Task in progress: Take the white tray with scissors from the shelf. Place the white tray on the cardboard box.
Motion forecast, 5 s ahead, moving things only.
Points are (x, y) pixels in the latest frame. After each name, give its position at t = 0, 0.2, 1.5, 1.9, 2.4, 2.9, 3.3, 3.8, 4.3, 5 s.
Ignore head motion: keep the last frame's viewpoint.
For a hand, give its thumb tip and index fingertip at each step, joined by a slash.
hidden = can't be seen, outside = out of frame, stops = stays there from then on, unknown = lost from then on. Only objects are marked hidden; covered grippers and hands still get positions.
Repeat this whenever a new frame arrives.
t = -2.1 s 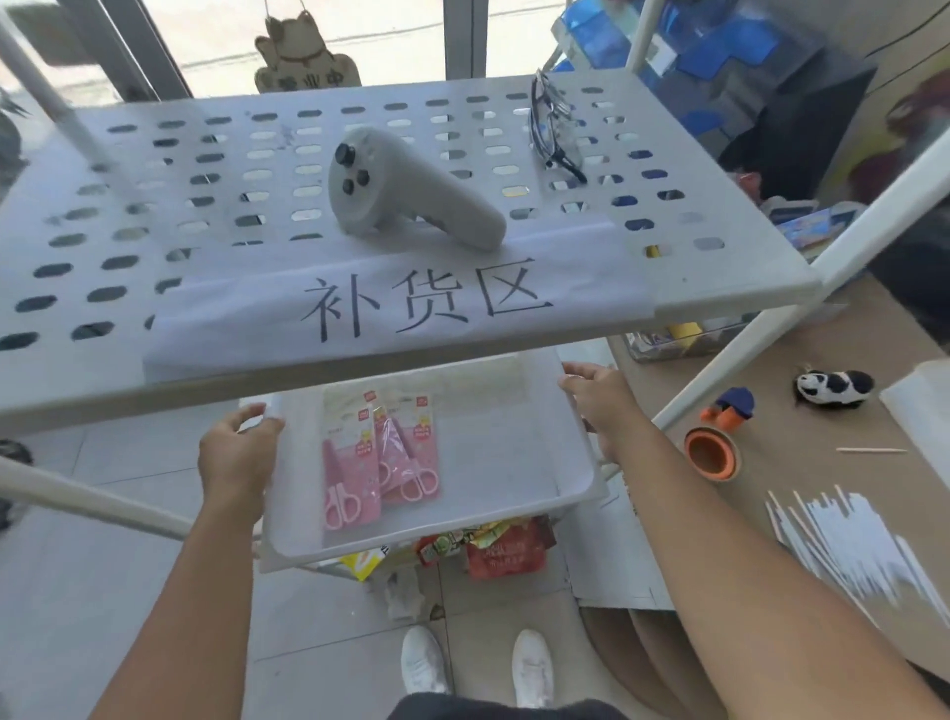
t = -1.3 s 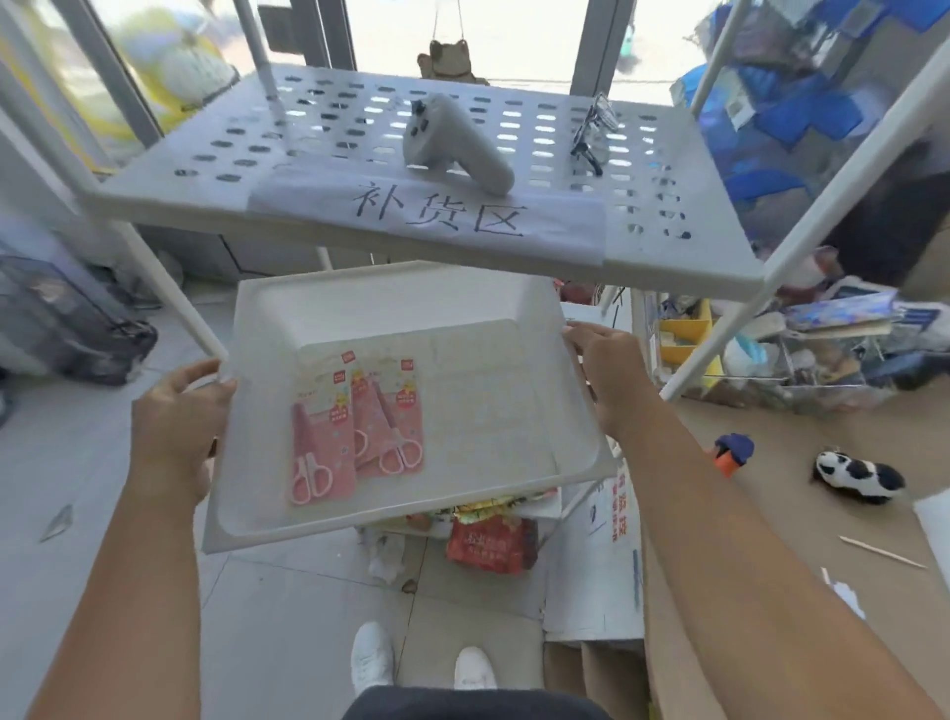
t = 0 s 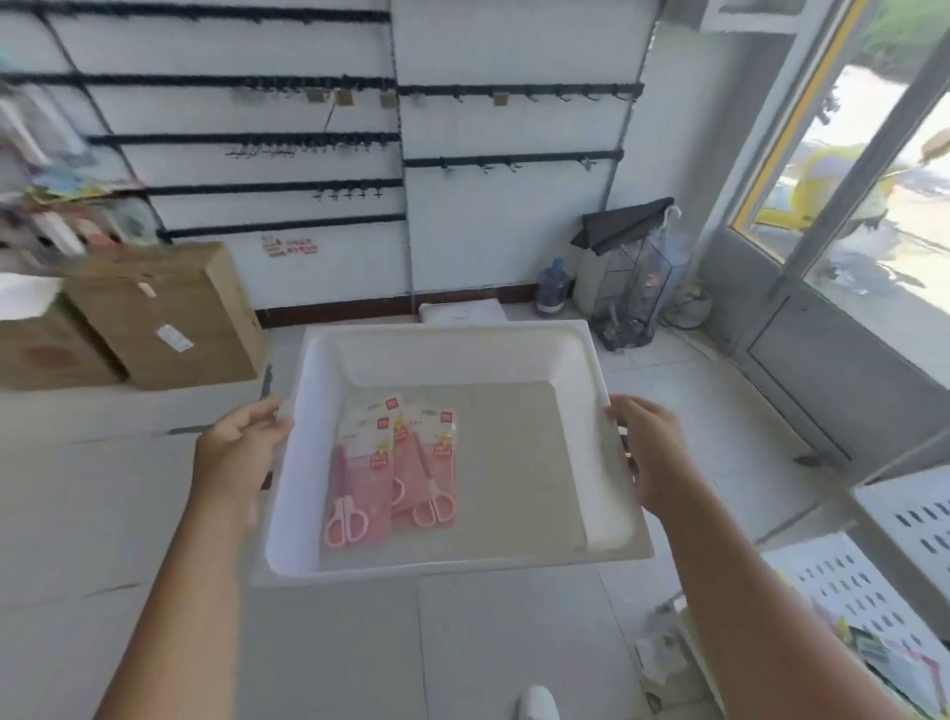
white plastic tray: (451, 450) (373, 437) (2, 251) (1, 198) (12, 192) (46, 214) (87, 233) (107, 251) (111, 257) (120, 265)
left hand: (294, 413)/(288, 394) (198, 423)/(191, 406) outside outside outside outside outside (23, 218)/(27, 215) (31, 226)/(35, 225) (43, 237)/(45, 236)
right hand: (609, 419)/(591, 410) (506, 379)/(492, 378) (118, 199)/(118, 184) (96, 154)/(107, 144) (81, 150)/(86, 148) (102, 172)/(102, 166) (133, 198)/(127, 192) (143, 221)/(136, 214) (151, 227)/(143, 219) (158, 232)/(151, 227)

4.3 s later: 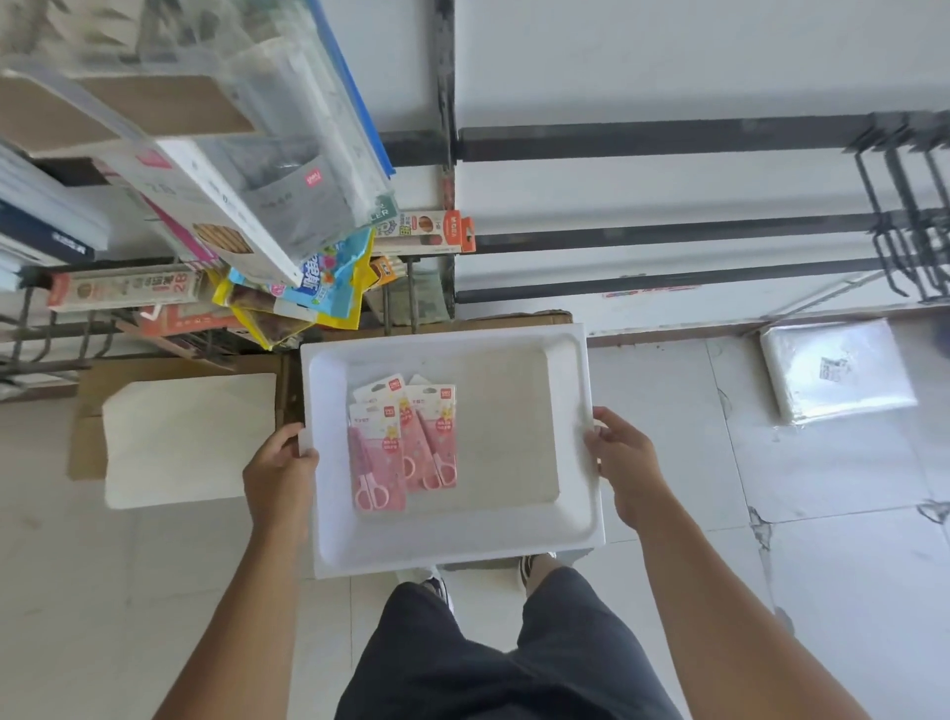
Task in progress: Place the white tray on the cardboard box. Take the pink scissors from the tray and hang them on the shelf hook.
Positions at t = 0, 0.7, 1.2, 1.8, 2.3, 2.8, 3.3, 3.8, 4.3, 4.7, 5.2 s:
white plastic tray: (451, 448) (463, 453) (458, 443) (470, 440) stops
pink scissors pack: (377, 457) (377, 457) (377, 457) (377, 457) (395, 445) (418, 450) (390, 449) (379, 443) (422, 383) (529, 294) hidden
pink scissors pack: (411, 434) (411, 434) (411, 434) (411, 434) (411, 434) (411, 434) (433, 430) (444, 423) (559, 367) (748, 268) hidden
left hand: (314, 455)/(306, 426) (333, 458)/(322, 431) (348, 449)/(332, 424) (351, 438)/(342, 413) (423, 458)/(401, 430) (422, 439)/(387, 403) (377, 432)/(368, 420) (361, 437)/(352, 420) (419, 402)/(419, 366) (635, 364)/(635, 299) unknown
right hand: (592, 439)/(573, 418) (594, 439)/(572, 418) (554, 415)/(561, 386) (476, 442)/(479, 420) (464, 443)/(464, 423) (471, 438)/(471, 423) (424, 446)/(445, 434) (444, 446)/(444, 436) (543, 419)/(547, 388) (833, 372)/(824, 311) unknown

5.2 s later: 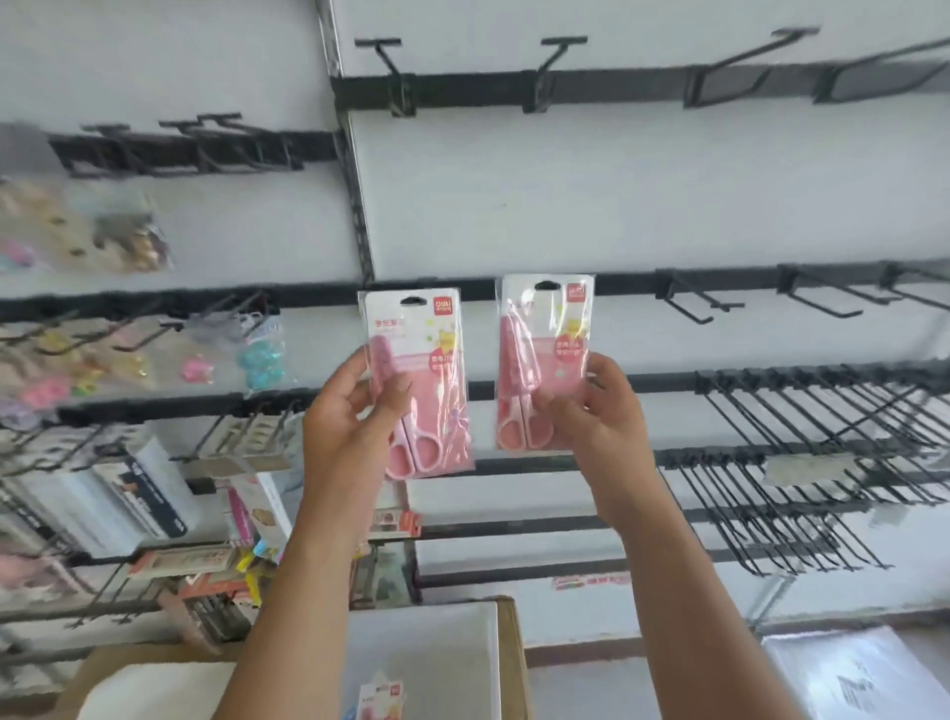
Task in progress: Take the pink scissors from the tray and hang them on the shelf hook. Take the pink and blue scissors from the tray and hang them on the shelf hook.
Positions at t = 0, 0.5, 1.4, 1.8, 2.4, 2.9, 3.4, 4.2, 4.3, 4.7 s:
pink scissors pack: (417, 383) (402, 230) (411, 184) (411, 183) (411, 183) (413, 188) (413, 188) hidden hidden hidden
pink scissors pack: (543, 362) (502, 221) (548, 170) (562, 166) (550, 175) (554, 186) (554, 186) hidden hidden hidden
left hand: (408, 375)/(395, 338) (384, 234)/(356, 178) (397, 184)/(377, 148) (395, 183)/(376, 145) (397, 184)/(385, 147) (420, 269)/(404, 249) (401, 438)/(387, 419) (338, 620)/(340, 609) (350, 634)/(350, 624) (395, 692)/(374, 673)
right hand: (543, 397)/(556, 368) (510, 251)/(549, 197) (559, 201)/(595, 141) (586, 191)/(613, 119) (579, 208)/(590, 163) (561, 272)/(563, 224) (468, 430)/(465, 397) (386, 606)/(385, 586) (389, 624)/(387, 606) (416, 653)/(413, 642)

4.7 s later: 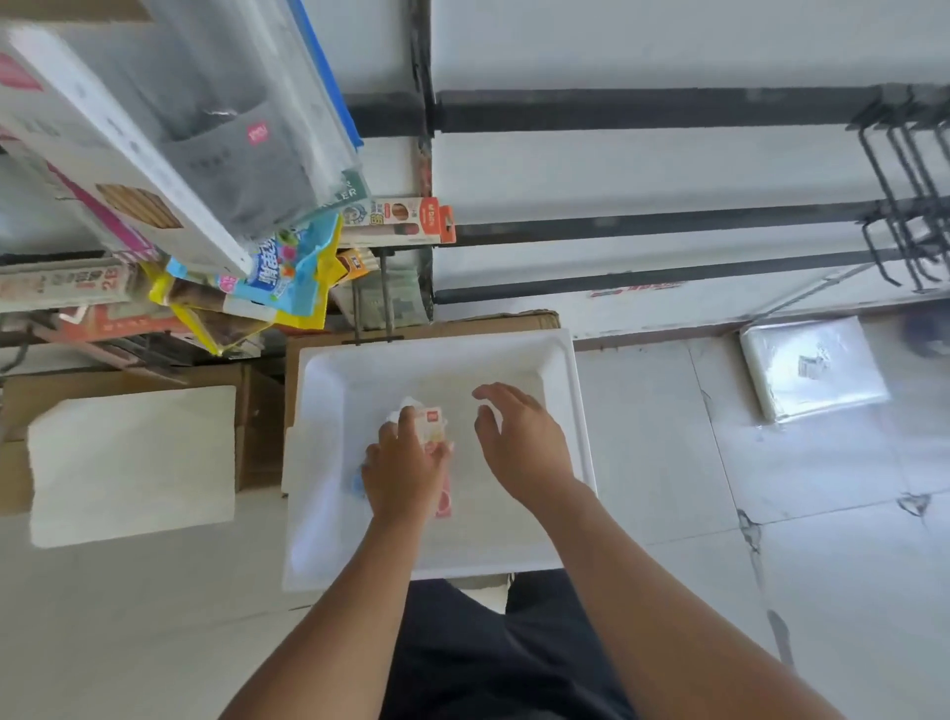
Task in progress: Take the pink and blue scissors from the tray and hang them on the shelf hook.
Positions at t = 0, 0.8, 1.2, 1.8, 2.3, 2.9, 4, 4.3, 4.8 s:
pink scissors pack: (436, 454) (396, 422) (320, 425) (326, 434) (330, 440) (345, 413) hidden hidden hidden
blue scissors pack: (361, 478) (361, 478) (399, 441) (441, 425) (445, 424) (485, 390) hidden hidden hidden
left hand: (447, 435)/(411, 413) (401, 417)/(392, 407) (327, 425)/(308, 408) (330, 436)/(317, 422) (335, 439)/(319, 425) (357, 423)/(344, 394) unknown
right hand: (487, 408)/(474, 391) (474, 430)/(475, 413) (368, 449)/(439, 439) (429, 454)/(485, 412) (457, 451)/(481, 422) (462, 420)/(506, 381) unknown

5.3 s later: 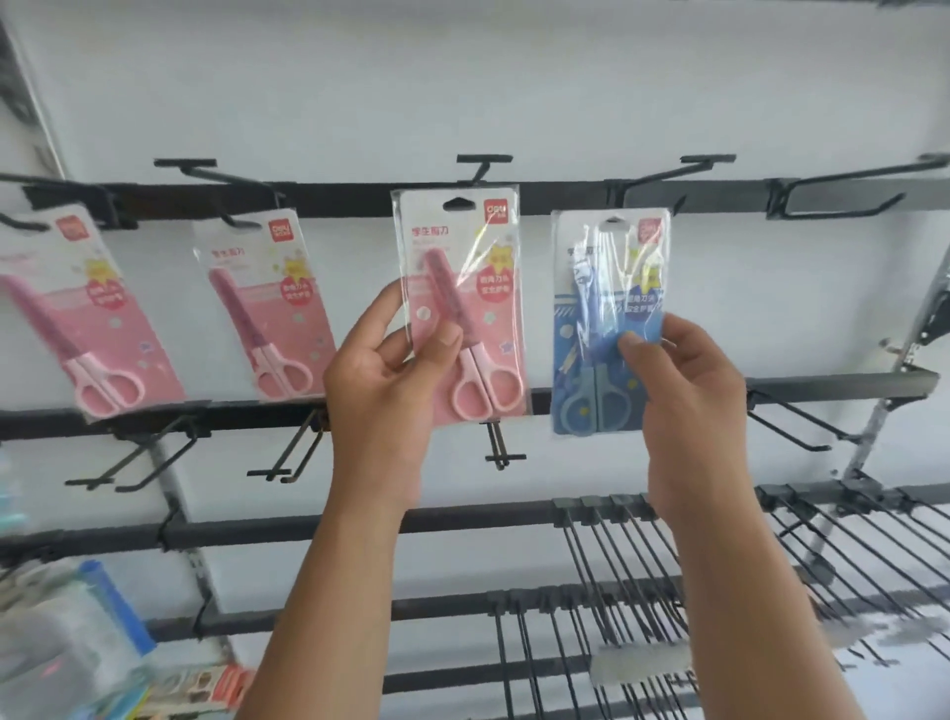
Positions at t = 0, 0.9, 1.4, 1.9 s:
pink scissors pack: (462, 304) (508, 308) (492, 295) (505, 299)
blue scissors pack: (609, 321) (643, 324) (685, 293) (662, 309)
left hand: (458, 327)/(421, 271) (492, 295)/(433, 232) (480, 326)/(447, 279) (490, 342)/(474, 301)
right hand: (629, 341)/(621, 325) (667, 334)/(682, 301) (711, 308)/(740, 269) (699, 324)/(711, 266)

